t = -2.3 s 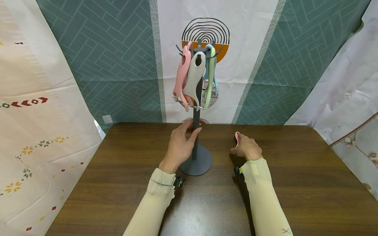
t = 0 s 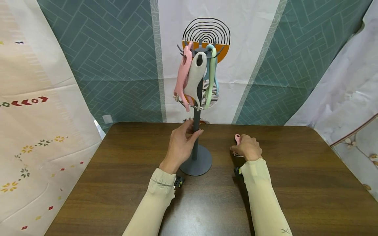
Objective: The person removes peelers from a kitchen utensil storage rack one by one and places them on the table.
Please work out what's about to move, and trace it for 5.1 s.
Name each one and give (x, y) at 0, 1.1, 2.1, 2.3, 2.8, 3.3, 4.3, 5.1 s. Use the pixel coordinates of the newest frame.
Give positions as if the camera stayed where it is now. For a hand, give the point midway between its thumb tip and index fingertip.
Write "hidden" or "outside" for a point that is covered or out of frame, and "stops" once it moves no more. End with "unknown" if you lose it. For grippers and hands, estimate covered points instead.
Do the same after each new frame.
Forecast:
light blue peeler: (216, 79) (216, 79) (216, 79) (216, 79) (217, 80) (218, 83) (224, 86) (229, 89)
gray utensil rack with hanging peelers: (197, 111) (197, 111) (197, 111) (197, 111) (198, 113) (198, 115) (201, 117) (203, 120)
left hand: (200, 128) (200, 129) (200, 128) (201, 129) (201, 130) (201, 130) (202, 132) (205, 134)
right hand: (234, 147) (238, 134) (233, 124) (233, 121) (231, 116) (231, 111) (231, 107) (231, 105)

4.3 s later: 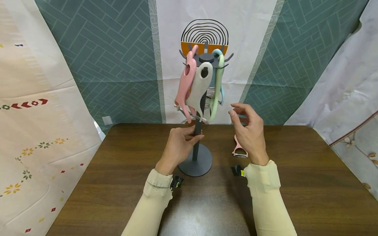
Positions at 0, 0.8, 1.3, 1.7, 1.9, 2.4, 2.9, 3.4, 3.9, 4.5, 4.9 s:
light blue peeler: (222, 86) (228, 89) (233, 92) (235, 94) (238, 97) (242, 98) (243, 98) (242, 98) (245, 97) stops
gray utensil rack with hanging peelers: (200, 117) (202, 120) (205, 121) (206, 122) (207, 123) (208, 124) stops
left hand: (201, 132) (204, 134) (206, 135) (206, 135) (207, 137) (207, 141) stops
right hand: (229, 108) (229, 105) (234, 101) (237, 98) (235, 100) (237, 104) (240, 104) (239, 105) (239, 105) (240, 101) (241, 100)

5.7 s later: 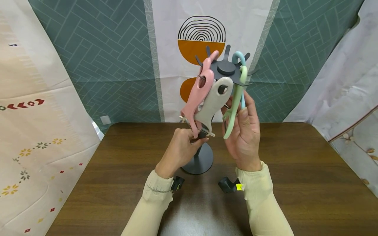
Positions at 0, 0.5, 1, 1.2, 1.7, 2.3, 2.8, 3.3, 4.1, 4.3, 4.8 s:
light blue peeler: (243, 93) (245, 91) (245, 91) (247, 89) (251, 83) (251, 81) (248, 82) stops
right hand: (239, 97) (239, 98) (240, 98) (242, 97) (243, 97) (244, 96) (242, 95) (244, 95) stops

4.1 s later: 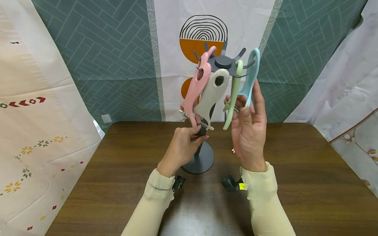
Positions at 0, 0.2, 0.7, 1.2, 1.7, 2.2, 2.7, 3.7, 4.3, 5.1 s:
light blue peeler: (249, 83) (249, 83) (249, 82) (246, 84) (244, 85) (242, 86) (243, 86) (242, 86) (241, 87) (239, 88)
right hand: (248, 92) (250, 92) (248, 92) (241, 93) (239, 94) (238, 95) (237, 94) (236, 95) stops

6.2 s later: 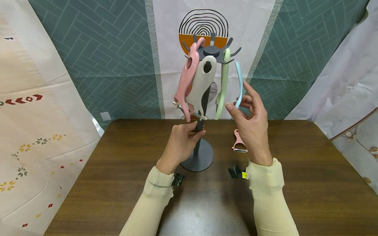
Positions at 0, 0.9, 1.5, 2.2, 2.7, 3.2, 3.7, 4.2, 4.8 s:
light blue peeler: (241, 87) (242, 89) (243, 91) (244, 94) (245, 95) (245, 96) (247, 96) stops
right hand: (235, 94) (235, 94) (235, 95) (236, 96) (236, 96) (238, 98) (239, 98) stops

